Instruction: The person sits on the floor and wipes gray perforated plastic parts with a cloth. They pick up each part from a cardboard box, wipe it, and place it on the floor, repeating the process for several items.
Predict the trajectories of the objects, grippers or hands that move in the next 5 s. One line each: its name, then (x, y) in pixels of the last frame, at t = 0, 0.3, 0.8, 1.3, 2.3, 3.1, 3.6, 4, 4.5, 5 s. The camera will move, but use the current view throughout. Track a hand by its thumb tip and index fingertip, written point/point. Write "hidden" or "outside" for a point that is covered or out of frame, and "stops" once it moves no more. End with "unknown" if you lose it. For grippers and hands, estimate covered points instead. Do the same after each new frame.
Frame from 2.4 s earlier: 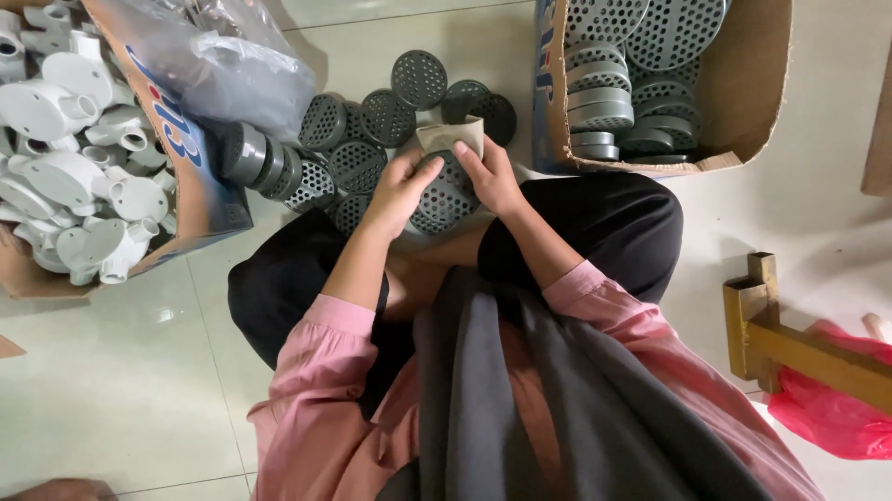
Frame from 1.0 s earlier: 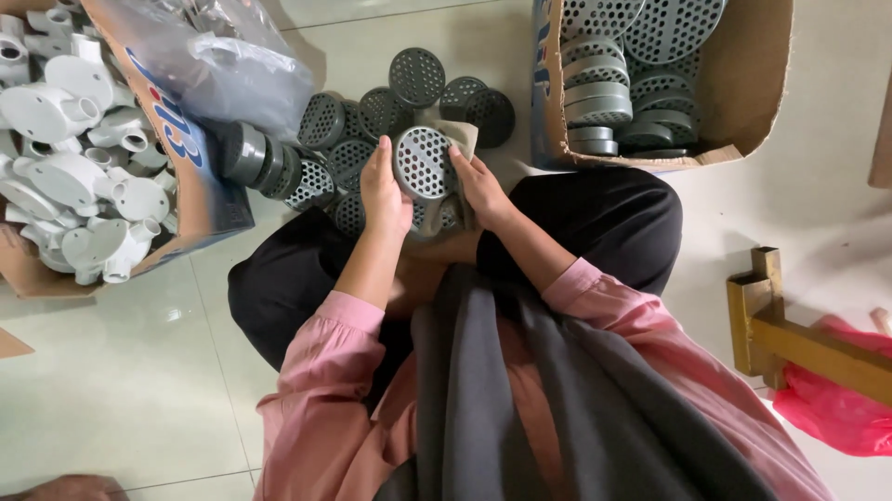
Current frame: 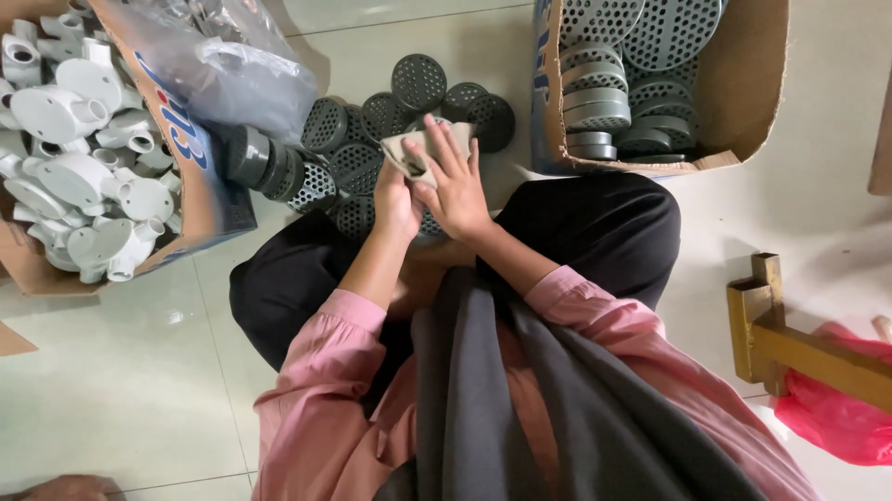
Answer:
beige cloth: (425, 150) (466, 108) (440, 155) (470, 133) (429, 160) (425, 181) (442, 160) (442, 144) (452, 210) (458, 212)
gray perforated disc: (415, 161) (435, 154) (424, 167) (422, 156) (416, 163) (423, 150) (418, 151) (422, 159) (413, 148) (424, 151)
left hand: (400, 152)/(414, 145) (391, 149)/(412, 142) (418, 145)/(413, 126) (406, 138)/(409, 106) (408, 138)/(412, 118) (389, 135)/(421, 116) (391, 134)/(402, 105) (400, 145)/(418, 110) (387, 151)/(400, 104) (416, 157)/(424, 109)
right hand: (412, 184)/(404, 139) (469, 123)/(455, 132) (446, 166)/(447, 134) (471, 141)/(470, 110) (435, 169)/(426, 169) (423, 188)/(430, 185) (447, 174)/(443, 161) (455, 164)/(432, 141) (451, 199)/(435, 192) (438, 189)/(436, 179)

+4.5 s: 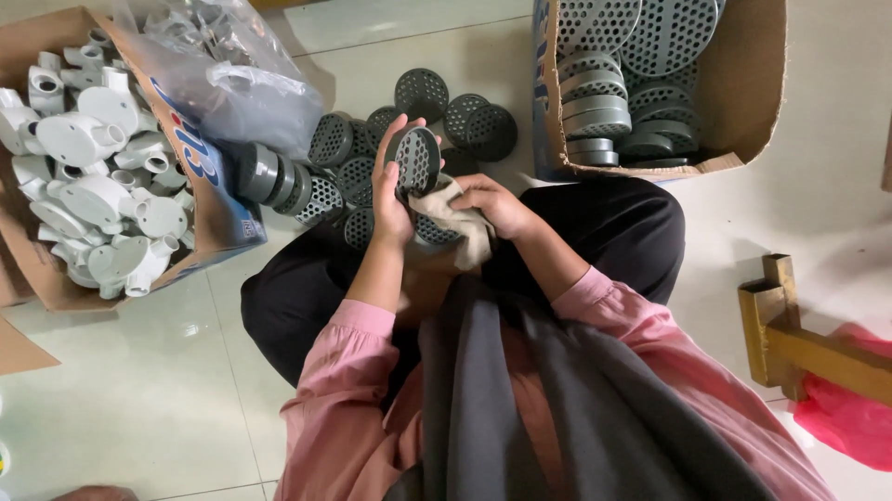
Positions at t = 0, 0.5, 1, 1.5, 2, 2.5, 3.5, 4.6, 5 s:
beige cloth: (454, 220) (461, 221) (457, 194) (595, 135) (717, 130) (702, 108) (667, 95) (428, 153) (409, 159)
gray perforated disc: (414, 160) (425, 163) (424, 170) (459, 174) (454, 182) stops
gray perforated disc: hidden hidden hidden hidden hidden hidden outside (397, 158) (387, 166)
left hand: (389, 164)/(402, 118) (417, 169)/(425, 123) (414, 156)/(421, 124) (474, 199)/(465, 159) (564, 113)/(554, 83) outside outside (404, 154)/(381, 118) (362, 142)/(411, 142)
right hand: (453, 209)/(437, 203) (441, 199)/(439, 189) (467, 189)/(456, 181) (624, 102)/(598, 102) (742, 135)/(736, 125) (723, 115)/(715, 100) (696, 104)/(688, 90) (411, 199)/(406, 155) (424, 182)/(409, 197)

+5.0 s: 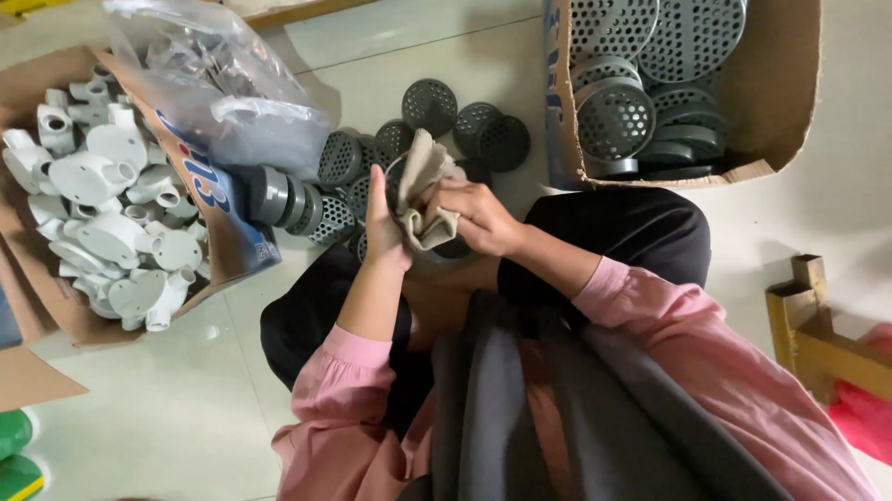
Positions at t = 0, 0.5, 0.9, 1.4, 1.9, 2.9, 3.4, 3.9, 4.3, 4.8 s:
beige cloth: (424, 188) (462, 129) (441, 144) (465, 129) (501, 172) (460, 130) (450, 236) (499, 148) (463, 118) (479, 111)
gray perforated disc: (400, 188) (446, 186) (449, 191) (470, 179) (438, 164) (441, 173) (402, 157) (397, 126) (457, 153) (462, 146)
left hand: (373, 166)/(423, 161) (398, 153)/(456, 150) (426, 157)/(443, 148) (507, 212)/(456, 133) (472, 185)/(416, 117) (398, 144)/(436, 145) (389, 172)/(401, 163) (382, 153)/(396, 142) (462, 183)/(469, 167) (464, 177)/(462, 190)
right hand: (440, 213)/(425, 226) (488, 185)/(450, 150) (461, 152)/(444, 117) (464, 164)/(461, 157) (517, 145)/(512, 150) (460, 136)/(448, 133) (432, 192)/(430, 206) (521, 114)/(499, 130) (474, 134)/(462, 94) (478, 123)/(469, 106)

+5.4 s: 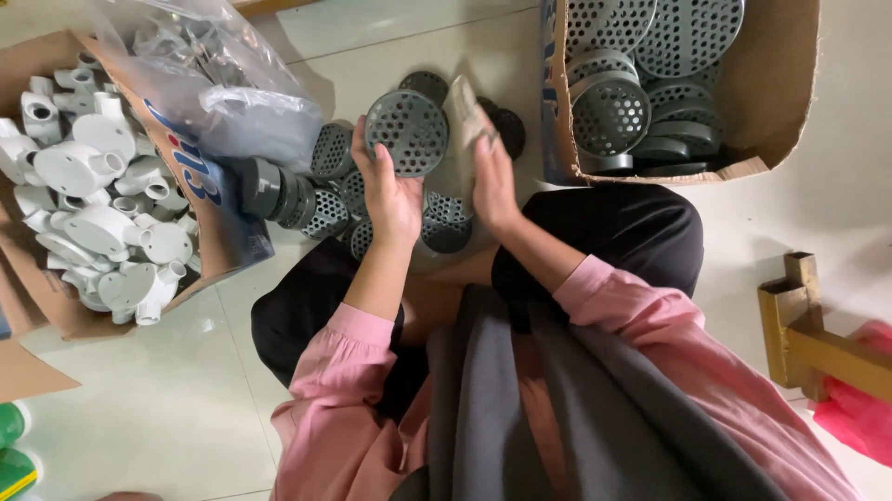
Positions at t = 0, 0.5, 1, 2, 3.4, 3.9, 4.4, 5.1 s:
beige cloth: (467, 128) (463, 137) (479, 137) (502, 201) (510, 192) (511, 194) (512, 191) (492, 213)
gray perforated disc: (406, 134) (463, 193) (449, 178) (421, 162) (463, 181) (462, 171) (462, 179) (453, 180)
left hand: (375, 148)/(362, 119) (457, 185)/(465, 148) (424, 142)/(454, 149) (389, 141)/(399, 154) (481, 211)/(463, 140) (478, 203)/(470, 132) (469, 217)/(450, 146) (463, 198)/(420, 158)
right hand: (475, 124)/(463, 87) (460, 132)/(461, 116) (489, 120)/(485, 113) (506, 174)/(498, 175) (503, 178)/(515, 186) (499, 180)/(510, 190) (510, 171)/(522, 181) (439, 189)/(475, 175)

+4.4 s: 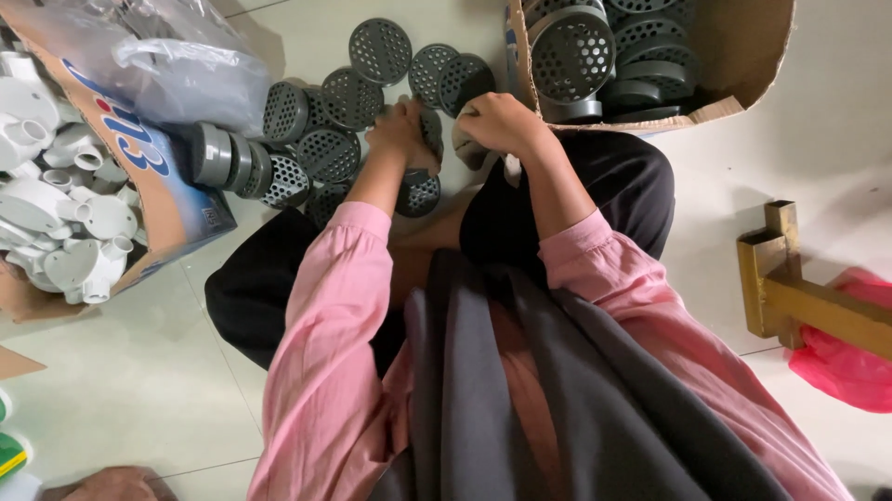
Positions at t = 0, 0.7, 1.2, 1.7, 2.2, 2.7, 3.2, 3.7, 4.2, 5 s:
beige cloth: (474, 145) (462, 172) (462, 166) (459, 165) (459, 159) (453, 155) (457, 174) (449, 170) (443, 171) (297, 180)
gray perforated disc: (425, 136) (418, 138) (421, 130) (424, 134) (419, 138) (418, 152) (417, 153) (411, 150) (399, 150) (255, 127)
dark gray perforated disc: (417, 195) (417, 195) (417, 195) (435, 189) (425, 162) (424, 164) (423, 159) (418, 156) (409, 156) hidden
left hand: (434, 177)/(411, 100) (428, 156)/(381, 115) (420, 172)/(401, 152) (427, 206)/(391, 154) (426, 179)/(378, 126) (406, 153)/(385, 124) (411, 157)/(383, 135) (414, 147)/(386, 152) (391, 148)/(373, 153) (247, 126)/(223, 112)
right hand: (470, 123)/(484, 133) (403, 149)/(444, 133) (438, 154)/(460, 136) (423, 140)/(466, 116) (423, 149)/(445, 117) (436, 165)/(438, 138) (422, 155)/(452, 135) (419, 137)/(463, 112) (405, 148)/(424, 129) (271, 131)/(300, 122)

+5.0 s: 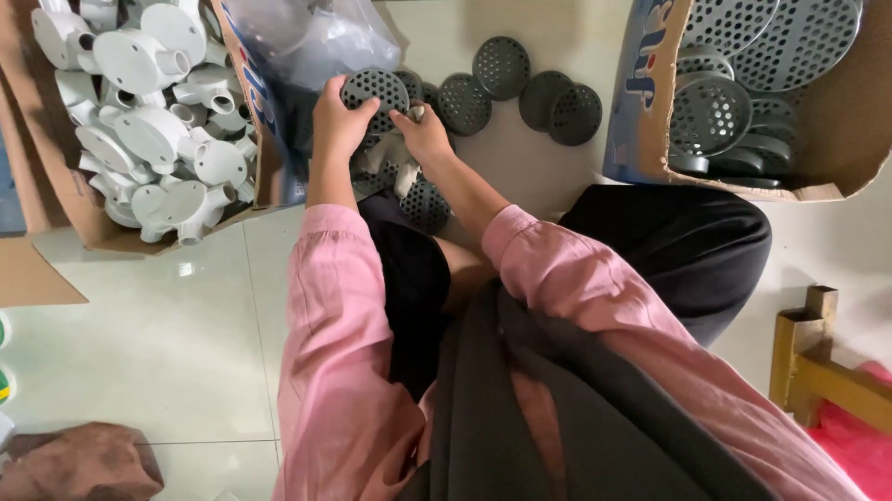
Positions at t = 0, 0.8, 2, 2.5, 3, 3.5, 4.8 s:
beige cloth: (394, 160) (521, 178) (504, 193) (473, 210) (469, 216) (457, 217) (368, 138)
gray perforated disc: (374, 100) (353, 73) (358, 79) stops
gray perforated disc: (431, 147) (431, 147) (423, 154) (441, 154) (425, 194) (428, 190) (307, 84)
dark gray perforated disc: (422, 203) (422, 203) (422, 203) (423, 206) (424, 208) (425, 211) (326, 116)
left hand: (375, 97)/(349, 78) (362, 87)/(347, 78) (453, 180)/(397, 136) (443, 167)/(411, 133) (434, 195)/(401, 166) (432, 212)/(401, 188) (303, 88)/(302, 104)
right hand: (391, 107)/(410, 106) (504, 133)/(498, 137) (497, 163)/(497, 153) (451, 188)/(461, 156) (442, 198)/(446, 184) (429, 195)/(444, 183) (312, 103)/(339, 97)

